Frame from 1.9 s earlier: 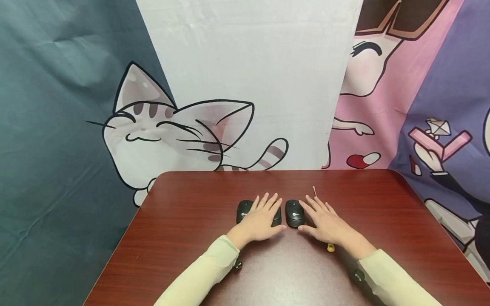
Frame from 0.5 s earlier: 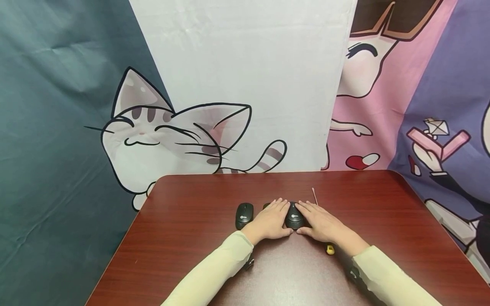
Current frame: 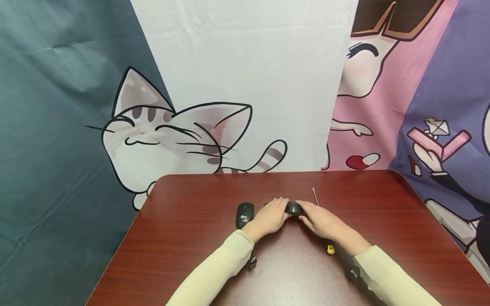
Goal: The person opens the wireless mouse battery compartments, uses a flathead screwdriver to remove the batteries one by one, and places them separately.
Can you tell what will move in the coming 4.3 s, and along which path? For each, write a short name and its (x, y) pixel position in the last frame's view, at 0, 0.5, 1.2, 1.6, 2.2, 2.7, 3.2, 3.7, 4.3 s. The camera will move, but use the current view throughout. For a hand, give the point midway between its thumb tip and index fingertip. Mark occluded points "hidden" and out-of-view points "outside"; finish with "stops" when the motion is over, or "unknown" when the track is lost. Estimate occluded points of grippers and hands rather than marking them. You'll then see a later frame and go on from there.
black wireless mouse: (294, 209) (293, 204) (284, 218) (280, 229) (279, 237) (278, 242) stops
curved black battery cover: hidden hidden (287, 204) (283, 213) (282, 222) (281, 226) stops
left hand: (289, 209) (290, 202) (281, 211) (278, 218) (277, 226) (274, 226) (273, 224) (277, 231) (276, 232)
right hand: (298, 211) (298, 202) (289, 209) (284, 218) (282, 226) (281, 232) (282, 231) stops

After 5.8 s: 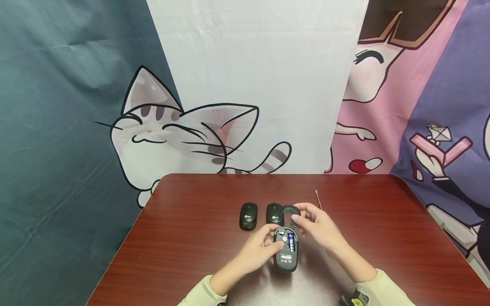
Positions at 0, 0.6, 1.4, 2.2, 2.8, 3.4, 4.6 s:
black wireless mouse: (286, 249) (282, 251) (282, 253) (283, 253) (280, 251) (277, 244) (274, 235)
left hand: (284, 238) (281, 239) (280, 242) (281, 242) (281, 240) (276, 234) (272, 225)
right hand: (292, 214) (295, 205) (298, 208) (299, 209) (305, 206) (316, 210) (325, 245)

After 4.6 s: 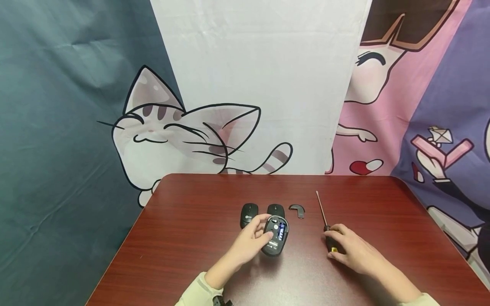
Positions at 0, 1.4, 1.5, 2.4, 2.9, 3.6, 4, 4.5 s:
black wireless mouse: (275, 235) (275, 236) (275, 236) (275, 234) (276, 232) (279, 229) stops
screwdriver with black and yellow handle: (326, 225) (331, 215) (337, 212) (369, 208) (376, 208) (372, 215) (369, 220) (363, 225)
left hand: (273, 226) (275, 227) (275, 227) (274, 226) (277, 225) (282, 222) stops
right hand: (326, 246) (334, 232) (341, 224) (403, 199) (414, 198) (412, 209) (410, 210) (400, 213)

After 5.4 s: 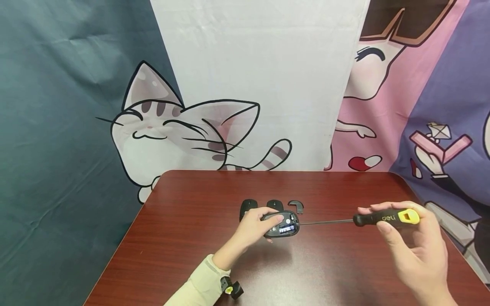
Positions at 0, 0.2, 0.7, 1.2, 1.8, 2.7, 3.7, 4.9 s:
screwdriver with black and yellow handle: (353, 221) (353, 222) (352, 225) (351, 225) (337, 233) (329, 236) (366, 219) (353, 216)
right hand: (386, 215) (386, 217) (382, 221) (376, 222) (359, 238) (350, 243) (406, 212) (389, 215)

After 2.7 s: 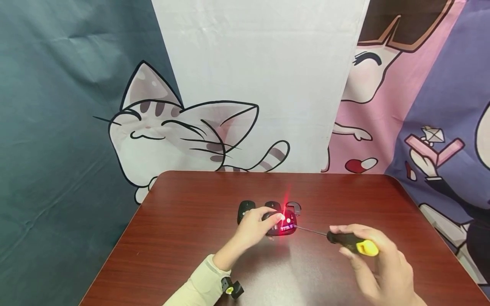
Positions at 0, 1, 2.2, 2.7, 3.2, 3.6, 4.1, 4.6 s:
screwdriver with black and yellow handle: (329, 235) (364, 219) (350, 216) (354, 212) (359, 210) (355, 208) (363, 210) (361, 214)
right hand: (350, 242) (403, 212) (386, 216) (389, 213) (392, 212) (385, 214) (383, 219) (374, 225)

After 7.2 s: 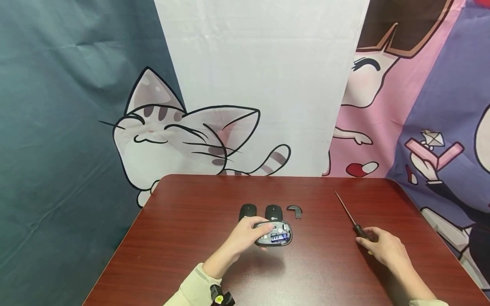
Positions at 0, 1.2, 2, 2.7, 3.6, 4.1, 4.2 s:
right hand: (361, 235) (352, 228) (335, 233) (322, 237) (306, 241) (299, 244) (298, 244)

